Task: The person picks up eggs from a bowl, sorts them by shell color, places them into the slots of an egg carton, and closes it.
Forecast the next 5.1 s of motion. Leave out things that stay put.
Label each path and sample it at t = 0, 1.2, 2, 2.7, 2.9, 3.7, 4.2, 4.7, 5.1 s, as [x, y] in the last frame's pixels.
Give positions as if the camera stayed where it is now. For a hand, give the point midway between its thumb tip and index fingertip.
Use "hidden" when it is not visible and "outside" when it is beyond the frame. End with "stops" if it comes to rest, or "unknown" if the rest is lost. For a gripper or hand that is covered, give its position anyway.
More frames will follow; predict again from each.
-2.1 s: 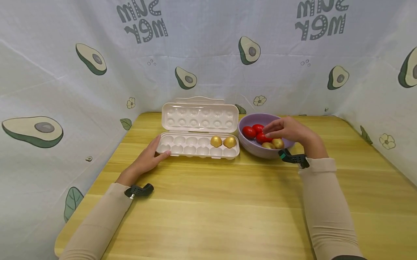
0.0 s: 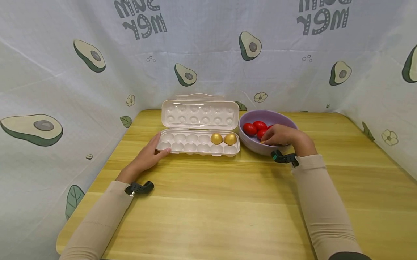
gold egg: hidden [263, 141] [260, 137] [257, 132] [255, 130] [241, 124] [233, 125] [224, 125] [218, 124]
right hand: [270, 145] [269, 143] [266, 138] [263, 132] [261, 129] [247, 121] [239, 123] [230, 123] [224, 120]

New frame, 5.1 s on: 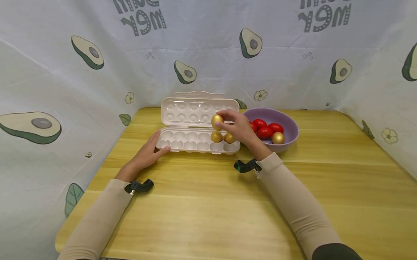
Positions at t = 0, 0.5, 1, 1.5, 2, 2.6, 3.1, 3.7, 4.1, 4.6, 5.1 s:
gold egg: [218, 122] [212, 122] [210, 124] [206, 127] [206, 128] [205, 132] [205, 133] [204, 135] stops
right hand: [224, 118] [219, 118] [217, 120] [213, 125] [213, 127] [212, 131] [212, 132] [213, 133] [213, 133] [214, 131] [218, 125]

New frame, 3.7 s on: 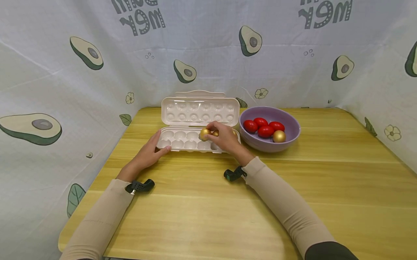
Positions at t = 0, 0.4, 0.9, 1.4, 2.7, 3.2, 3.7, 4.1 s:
right hand: [213, 132] [213, 133] [214, 130] [218, 124] [242, 109] [257, 107] [270, 109] [280, 115]

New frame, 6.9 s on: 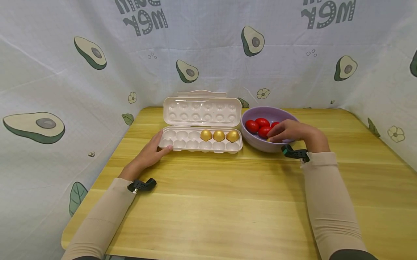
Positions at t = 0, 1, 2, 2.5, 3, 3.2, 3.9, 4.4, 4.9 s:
gold egg: [276, 140] [272, 139] [270, 136] [271, 133] [269, 129] [267, 128] [264, 123] [258, 120] [251, 119]
right hand: [277, 140] [278, 141] [277, 137] [278, 133] [275, 129] [274, 127] [270, 122] [266, 120] [259, 116]

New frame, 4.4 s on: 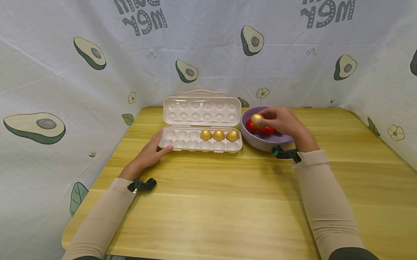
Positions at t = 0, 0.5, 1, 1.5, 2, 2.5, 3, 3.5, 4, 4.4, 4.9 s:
gold egg: [258, 120] [251, 118] [242, 118] [234, 117] [220, 116] [208, 115] [200, 117] [195, 120] [194, 123] [193, 127] [192, 130]
right hand: [266, 119] [258, 116] [250, 115] [241, 114] [227, 113] [215, 113] [207, 113] [201, 117] [200, 121] [198, 126] [197, 129]

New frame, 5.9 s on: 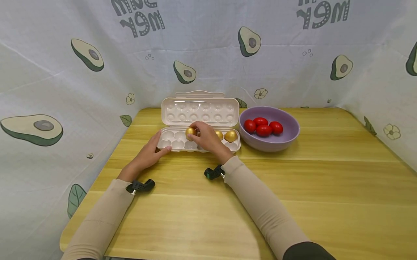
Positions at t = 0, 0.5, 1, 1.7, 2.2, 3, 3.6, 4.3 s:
right hand: [195, 131] [196, 133] [197, 130] [207, 114] [221, 109] [246, 110] [260, 115] [267, 121]

